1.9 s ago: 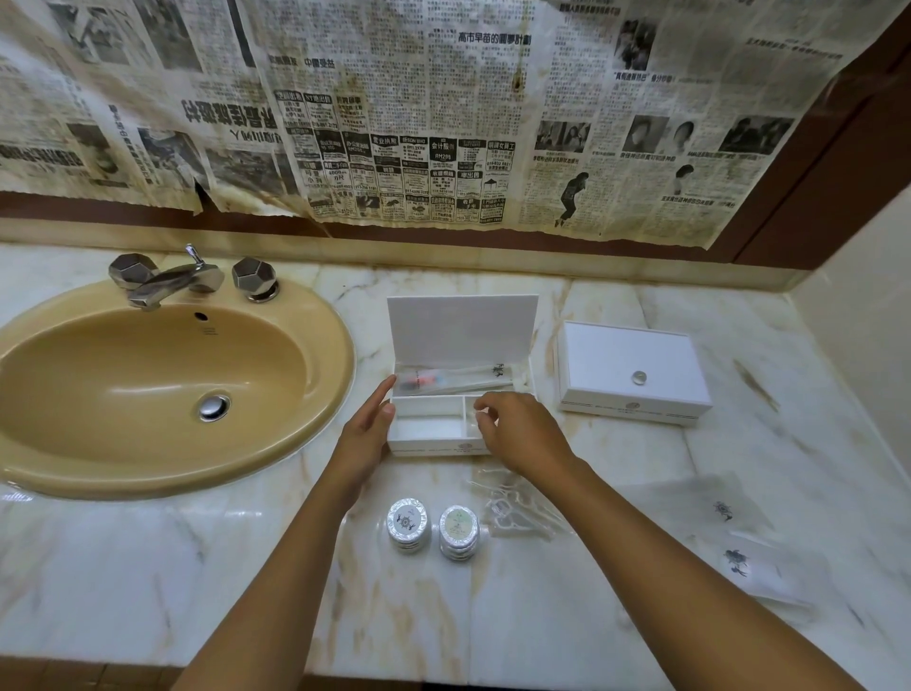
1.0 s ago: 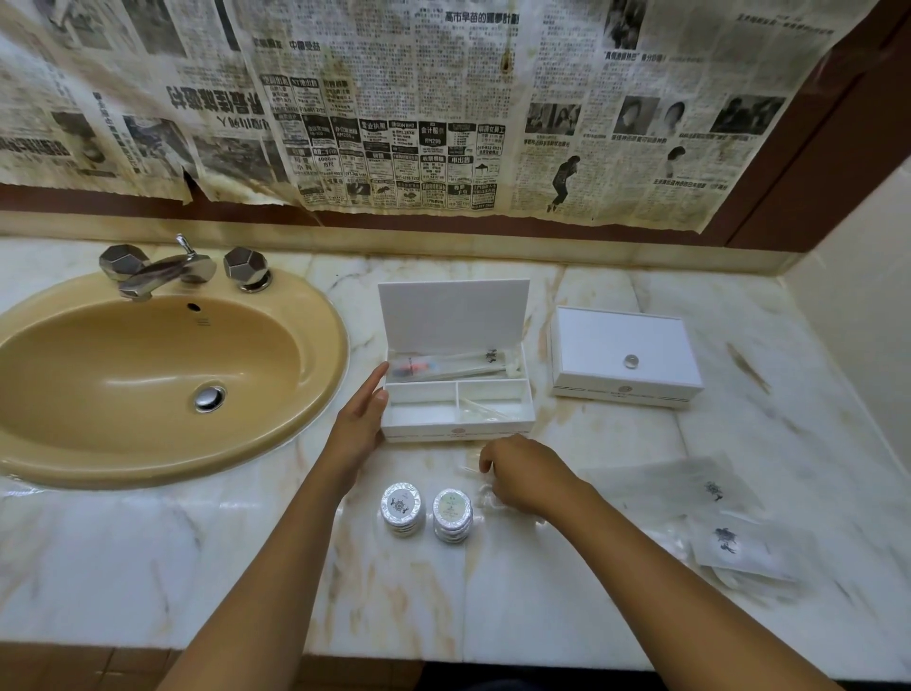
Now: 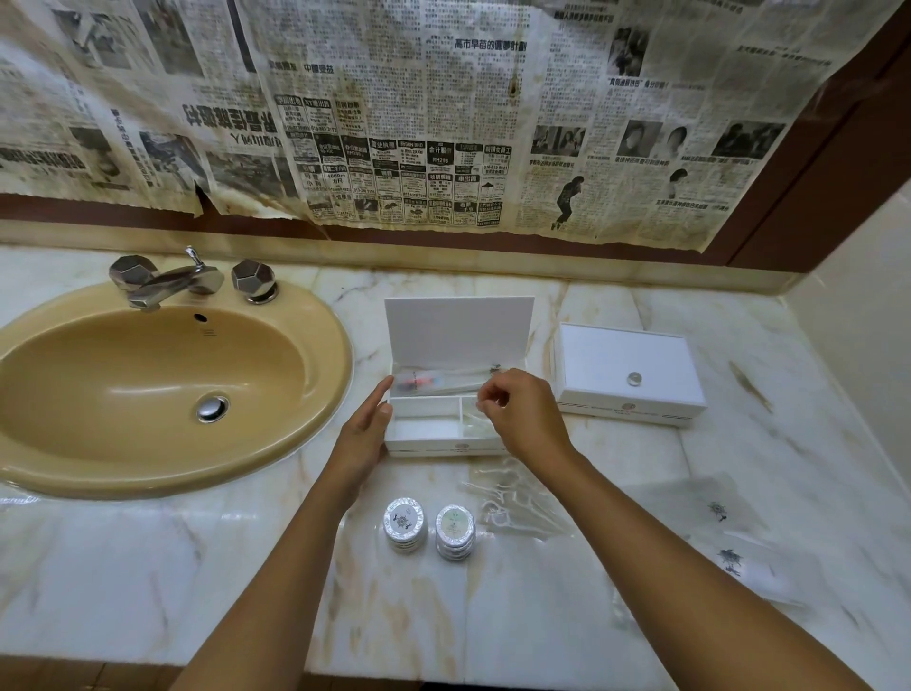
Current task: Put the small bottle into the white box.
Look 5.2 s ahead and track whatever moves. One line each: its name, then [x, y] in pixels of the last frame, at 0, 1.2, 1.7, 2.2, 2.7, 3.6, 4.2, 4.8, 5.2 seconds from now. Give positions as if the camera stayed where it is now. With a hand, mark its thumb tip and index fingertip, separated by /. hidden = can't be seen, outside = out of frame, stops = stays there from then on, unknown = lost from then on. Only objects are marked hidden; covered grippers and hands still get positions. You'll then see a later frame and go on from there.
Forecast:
white dental floss pick: [495, 510] [491, 513] [489, 456] [487, 396] [488, 398] [479, 419] hidden hidden hidden
right hand: [487, 399]/[481, 404] [500, 518]/[491, 497] [501, 498]/[496, 501] [497, 381]/[482, 380] [493, 385]/[487, 396] [503, 417]/[485, 428] [499, 435]/[503, 445] [532, 477]/[515, 474] [526, 480]/[505, 476]

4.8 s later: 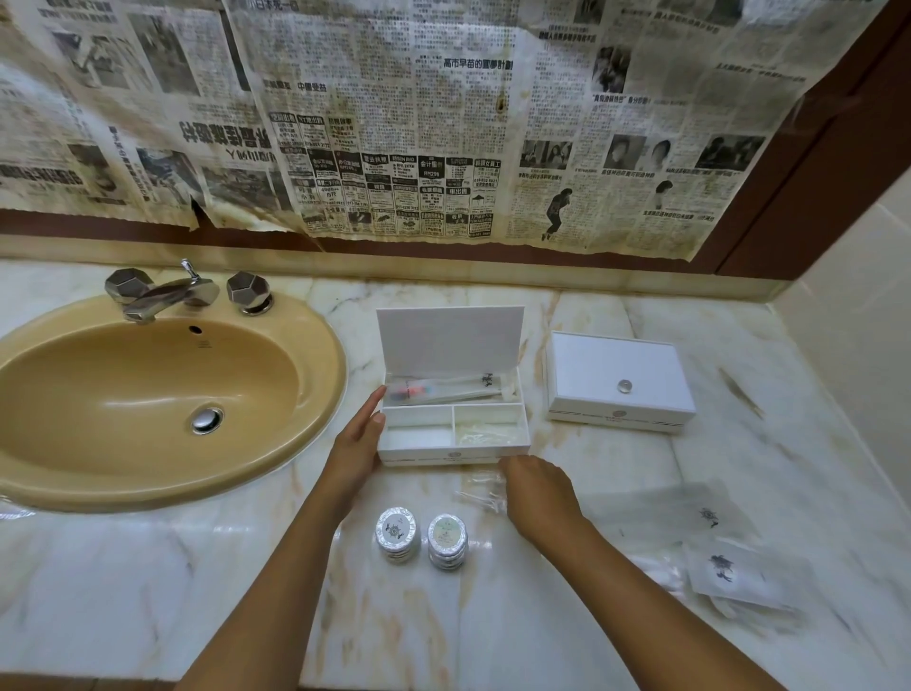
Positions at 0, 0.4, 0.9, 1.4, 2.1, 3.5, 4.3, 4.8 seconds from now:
white dental floss pick: [485, 482] [485, 479] [478, 456] [474, 402] [475, 399] [489, 430] hidden hidden
right hand: [525, 485]/[508, 482] [518, 488]/[497, 485] [486, 458]/[480, 467] [473, 399]/[463, 400] [483, 401]/[474, 391] [497, 485]/[488, 471] [507, 485]/[498, 495] [492, 475]/[467, 462]

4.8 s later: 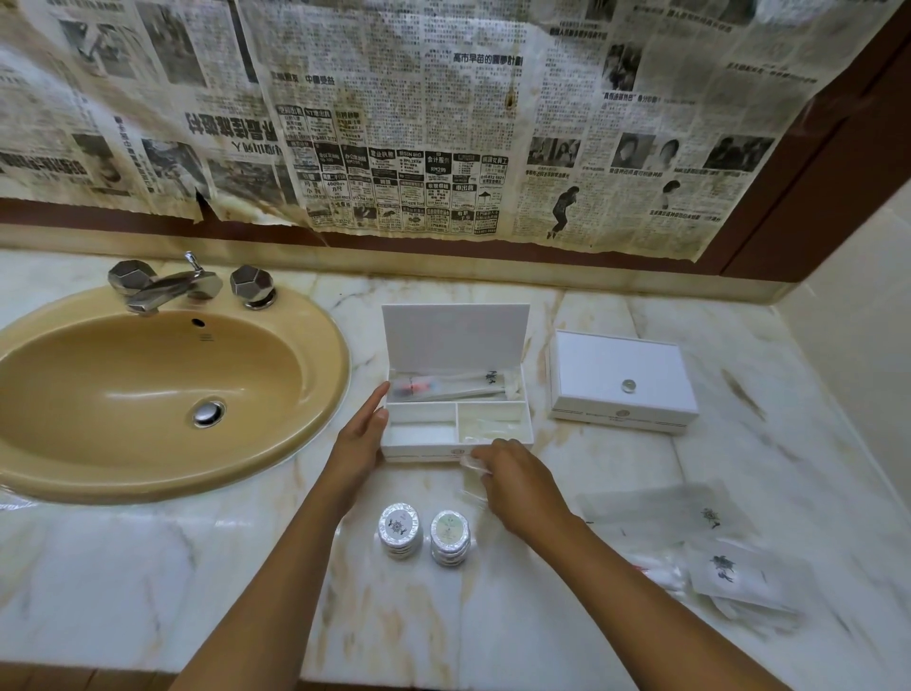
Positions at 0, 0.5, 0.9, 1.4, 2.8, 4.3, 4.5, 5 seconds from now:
white dental floss pick: [474, 464] [474, 412] [482, 416] [490, 403] [484, 412] hidden [492, 424] [492, 424]
white dental floss pick: [485, 498] [485, 498] [485, 498] [485, 498] [485, 498] [485, 498] [482, 484] [476, 451]
right hand: [495, 473]/[470, 459] [483, 414]/[467, 410] [499, 422]/[479, 416] [493, 407]/[485, 412] [489, 406]/[477, 413] [479, 411]/[476, 410] [460, 455]/[459, 462] [494, 489]/[478, 490]

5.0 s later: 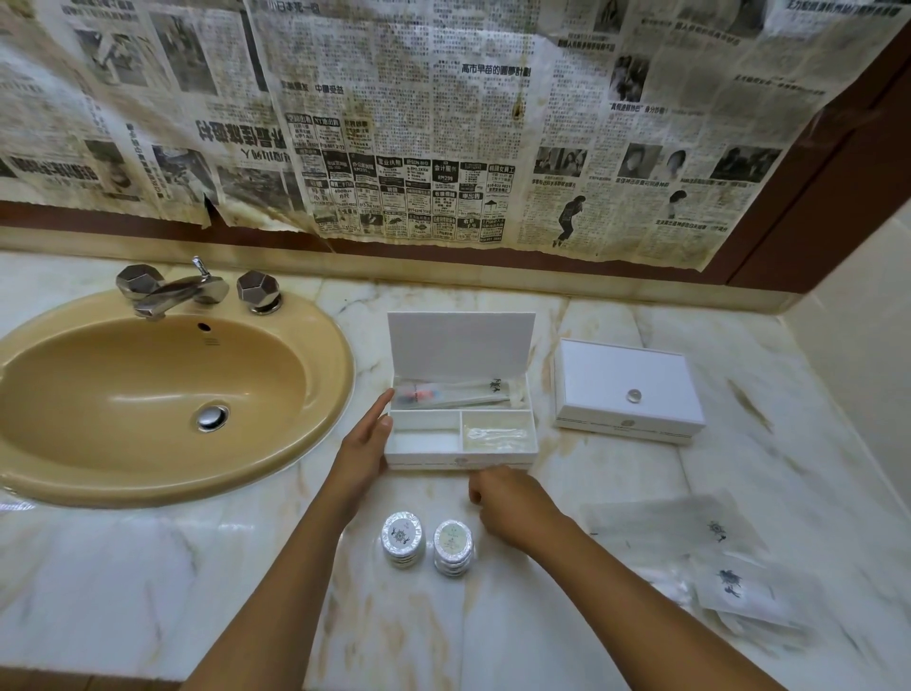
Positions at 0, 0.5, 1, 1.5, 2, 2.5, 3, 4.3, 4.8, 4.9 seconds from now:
white dental floss pick: [480, 463] [474, 428] [480, 431] [488, 433] [495, 435] [495, 435] [495, 435] hidden hidden hidden
small round white container: [453, 540] [453, 540] [453, 540] [453, 540] [442, 546] [440, 512] [438, 504] [402, 446] stops
right hand: [498, 498]/[481, 499] [476, 428]/[462, 425] [501, 432]/[478, 422] [460, 443]/[446, 432] [444, 575]/[432, 525] [444, 530]/[435, 494] [443, 503]/[432, 476] [411, 437]/[414, 447] [411, 435]/[410, 432] [423, 450]/[420, 445]

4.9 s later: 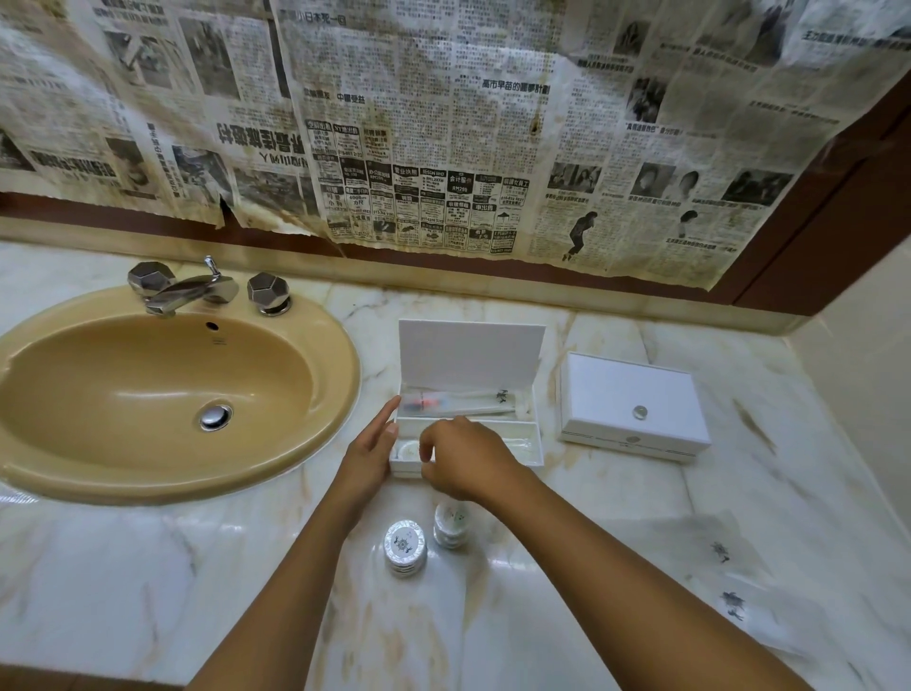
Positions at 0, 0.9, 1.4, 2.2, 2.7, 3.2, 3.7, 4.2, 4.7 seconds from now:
small round white container: [451, 517] [431, 490] [419, 441] [410, 446] [409, 450] [409, 450] [409, 450] [409, 450] hidden
small round white container: hidden hidden [453, 518] [453, 518] [453, 518] [453, 518] [444, 514] [424, 436] [410, 446]
right hand: [430, 458]/[425, 454] [425, 496]/[428, 467] [408, 448]/[419, 440] [407, 439]/[420, 451] [413, 429]/[416, 429] [442, 488]/[431, 475] [445, 515]/[437, 491] [412, 438]/[421, 412] [403, 444]/[422, 439]

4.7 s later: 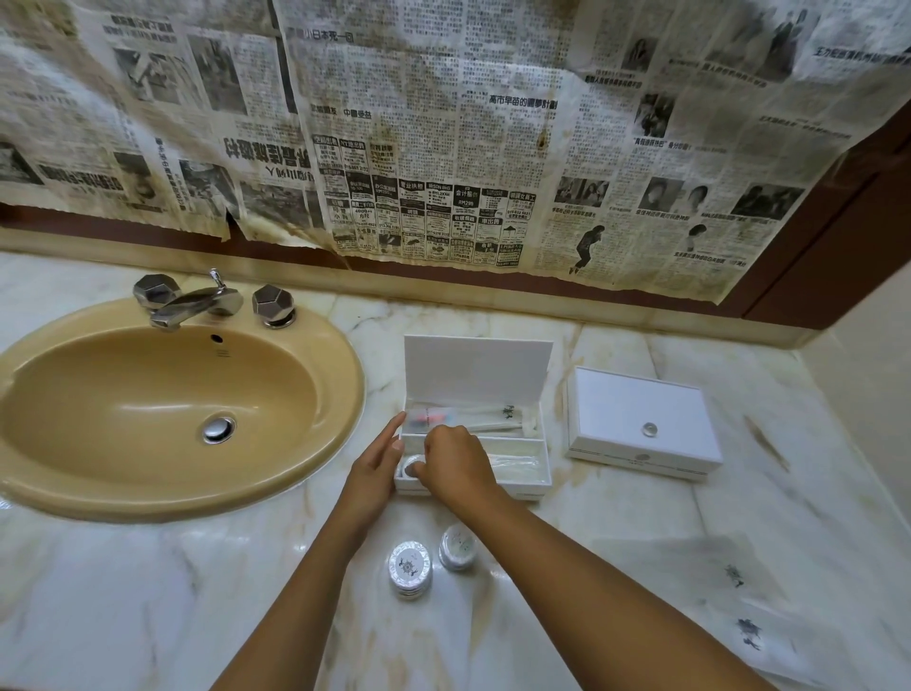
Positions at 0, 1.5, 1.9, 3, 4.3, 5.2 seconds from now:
small round white container: [458, 543] [458, 543] [448, 548] [413, 466] stops
small round white container: hidden hidden hidden [458, 547] [458, 547] [437, 519]
right hand: [409, 462]/[428, 457] [441, 529]/[424, 501] [453, 549]/[442, 524] [408, 464]/[426, 457] [439, 522]/[427, 498] [428, 527]/[427, 496]

